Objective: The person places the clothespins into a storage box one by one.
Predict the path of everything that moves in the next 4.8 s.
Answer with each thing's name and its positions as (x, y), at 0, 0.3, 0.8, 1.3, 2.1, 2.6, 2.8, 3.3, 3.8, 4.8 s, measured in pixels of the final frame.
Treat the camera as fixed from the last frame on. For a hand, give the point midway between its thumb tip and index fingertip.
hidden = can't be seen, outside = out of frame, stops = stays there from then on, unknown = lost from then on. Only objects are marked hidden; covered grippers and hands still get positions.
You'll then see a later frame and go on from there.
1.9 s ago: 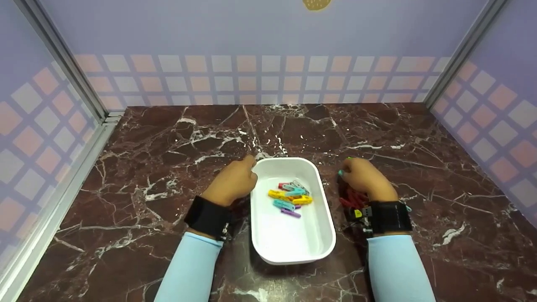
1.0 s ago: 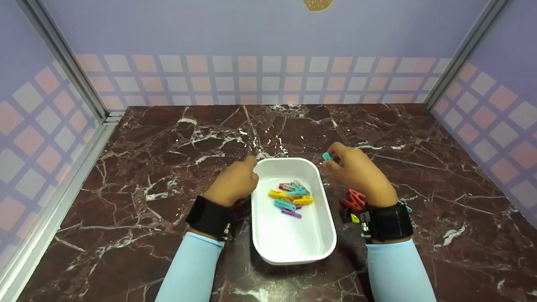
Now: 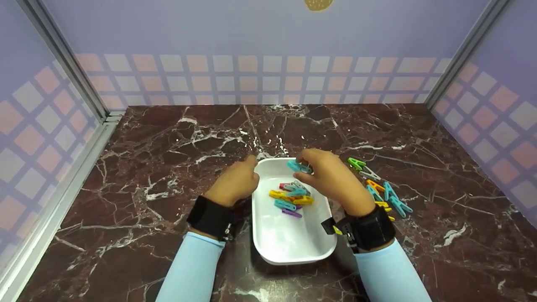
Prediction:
teal clothespin: (297, 167) (289, 180) (287, 195) (288, 194) (301, 193) stops
right hand: (293, 167) (285, 180) (286, 194) (289, 193) (283, 183) (317, 159) (333, 158) (356, 160) (358, 171) (351, 158)

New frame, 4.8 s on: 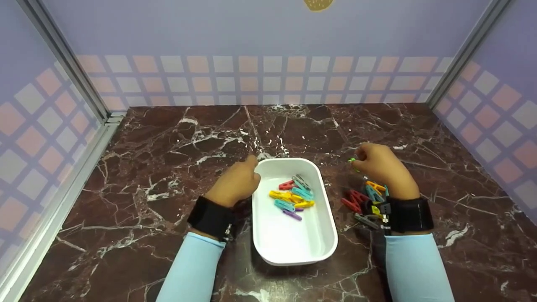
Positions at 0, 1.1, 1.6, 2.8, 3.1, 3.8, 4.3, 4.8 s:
gray clothespin: hidden (299, 170) (290, 185) (288, 185) (277, 186) stops
right hand: (352, 158) (293, 171) (288, 185) (283, 182) (284, 180) (317, 151) (347, 155) (344, 168)

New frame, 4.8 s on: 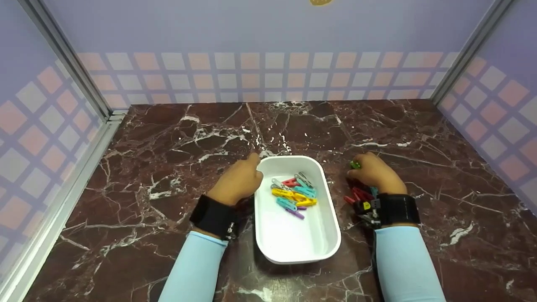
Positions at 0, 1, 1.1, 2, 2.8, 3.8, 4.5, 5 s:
green clothespin: (356, 165) (351, 169) (351, 168) (338, 155) (319, 158) (294, 178) (290, 192) (289, 191)
right hand: (347, 165) (349, 168) (350, 167) (334, 152) (313, 157) (290, 179) (292, 189) (290, 190)

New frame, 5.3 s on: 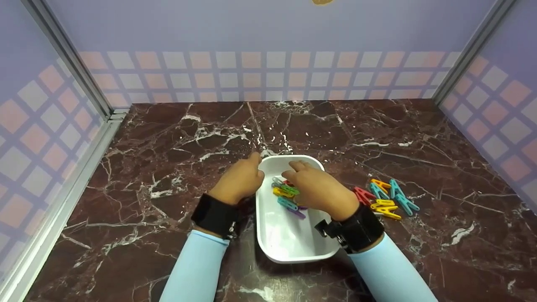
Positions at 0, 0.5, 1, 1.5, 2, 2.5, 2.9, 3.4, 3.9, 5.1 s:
red clothespin: (364, 194) (364, 194) (364, 194) (364, 194) (357, 189) (350, 185) (345, 182) (342, 178) (343, 179) (326, 167)
right hand: (290, 186) (292, 175) (320, 165) (351, 176) (352, 185) (336, 172) (347, 181) (341, 175) (341, 175) (324, 167)

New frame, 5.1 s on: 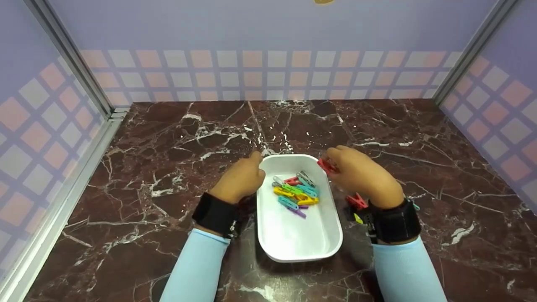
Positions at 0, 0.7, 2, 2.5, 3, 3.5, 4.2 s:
red clothespin: (326, 166) (305, 178) (297, 184) (293, 182) stops
right hand: (325, 167) (301, 177) (299, 183) (297, 179) (317, 162) (339, 172) (345, 190)

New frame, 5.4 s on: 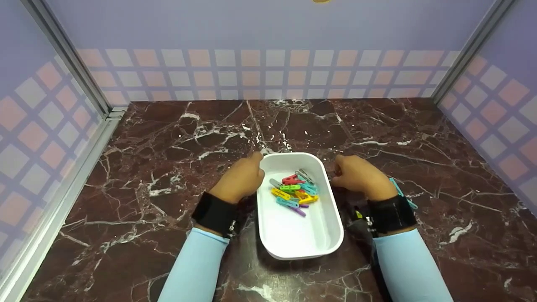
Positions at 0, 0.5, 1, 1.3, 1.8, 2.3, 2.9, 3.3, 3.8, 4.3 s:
red clothespin: hidden (340, 167) (323, 170) (310, 176) (297, 183) (294, 193) (296, 191) (301, 194) stops
right hand: (333, 174) (334, 168) (320, 171) (304, 178) (296, 185) (291, 190) (289, 187) (296, 176) (339, 166) (362, 171)

